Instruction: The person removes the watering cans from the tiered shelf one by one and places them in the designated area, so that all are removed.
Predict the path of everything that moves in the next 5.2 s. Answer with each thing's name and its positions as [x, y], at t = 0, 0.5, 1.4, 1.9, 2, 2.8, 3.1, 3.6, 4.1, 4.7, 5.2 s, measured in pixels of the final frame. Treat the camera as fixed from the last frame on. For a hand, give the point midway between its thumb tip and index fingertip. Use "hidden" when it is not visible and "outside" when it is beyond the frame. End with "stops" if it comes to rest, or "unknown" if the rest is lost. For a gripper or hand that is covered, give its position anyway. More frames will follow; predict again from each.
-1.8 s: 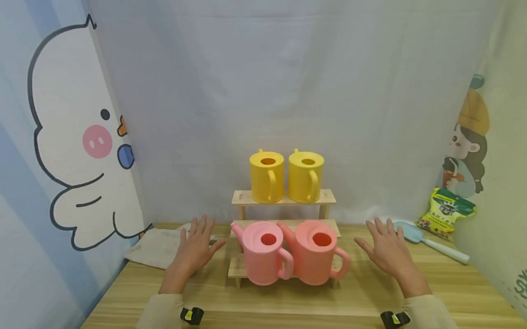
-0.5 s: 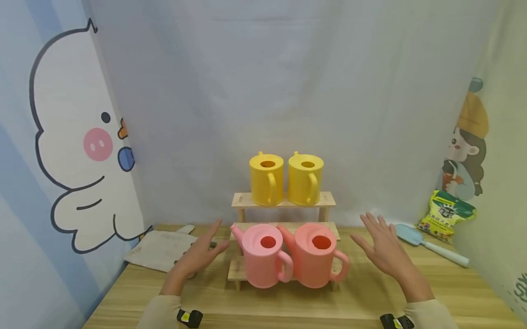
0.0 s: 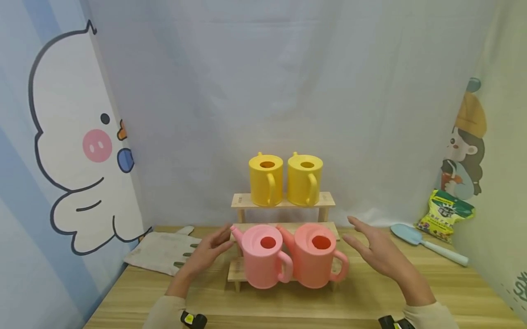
coral pink watering can: [314, 256] [314, 256] [314, 256] [314, 256] [314, 256] [314, 255] [315, 256] [316, 256] [337, 240] [370, 223] [388, 218]
right hand: [338, 223] [328, 236] [329, 251] [327, 250] [327, 249] [329, 247] [330, 246] [331, 246] [353, 233] [389, 218] [401, 216]

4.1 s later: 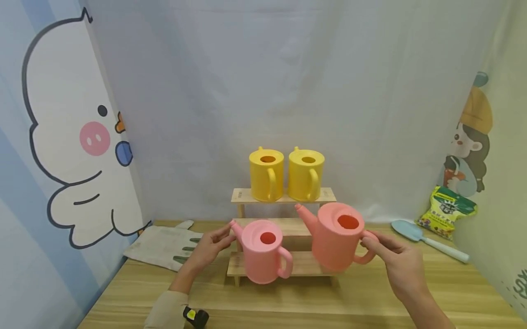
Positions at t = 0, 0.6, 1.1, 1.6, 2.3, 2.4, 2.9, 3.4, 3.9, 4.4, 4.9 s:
coral pink watering can: [338, 237] [371, 220] [390, 215] [374, 226] [358, 225] [356, 225] [352, 228] stops
right hand: [354, 230] [391, 216] [403, 213] [380, 222] [358, 222] [357, 222] [351, 226] [349, 226] [359, 220] [339, 223] [307, 237]

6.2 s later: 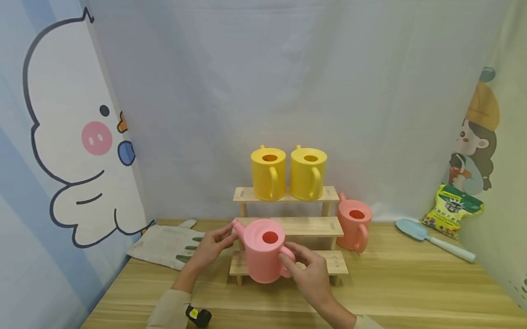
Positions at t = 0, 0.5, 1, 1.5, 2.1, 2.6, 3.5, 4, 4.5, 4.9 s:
light pink watering can: [264, 250] [265, 251] [273, 247] [295, 237] [347, 225] [396, 215] [401, 216] [388, 225] stops
right hand: [277, 244] [277, 245] [287, 243] [310, 231] [361, 215] [409, 207] [402, 213] [384, 223] [382, 226] [384, 227]

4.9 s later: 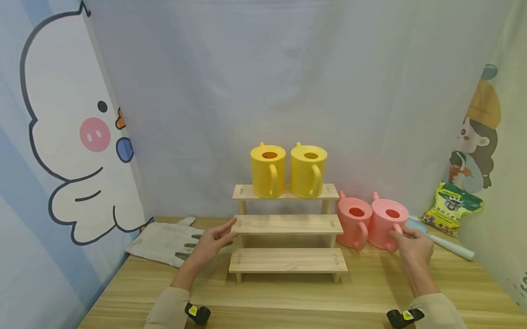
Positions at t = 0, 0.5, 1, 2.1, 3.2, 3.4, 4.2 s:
right hand: [384, 225] [387, 223] [394, 210] [326, 191] [308, 171] stops

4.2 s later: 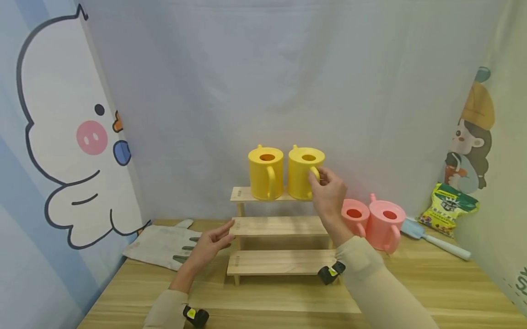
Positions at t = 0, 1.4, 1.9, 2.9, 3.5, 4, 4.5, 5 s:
yellow watering can: [306, 174] [341, 183] [366, 202] [374, 238] [372, 256] [368, 261] stops
right hand: [306, 169] [346, 180] [372, 199] [381, 236] [377, 252] [372, 258] stops

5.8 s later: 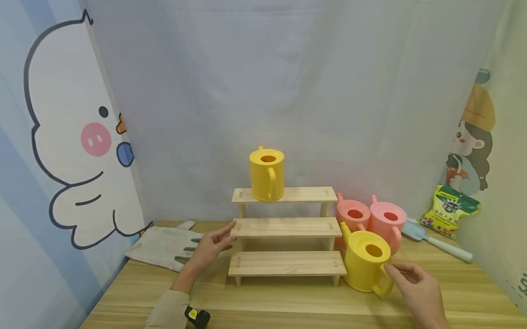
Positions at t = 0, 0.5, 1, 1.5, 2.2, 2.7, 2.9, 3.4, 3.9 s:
right hand: [377, 256] [381, 230] [340, 215] [308, 204] [275, 182] [269, 180] [267, 179] [269, 173] [268, 172]

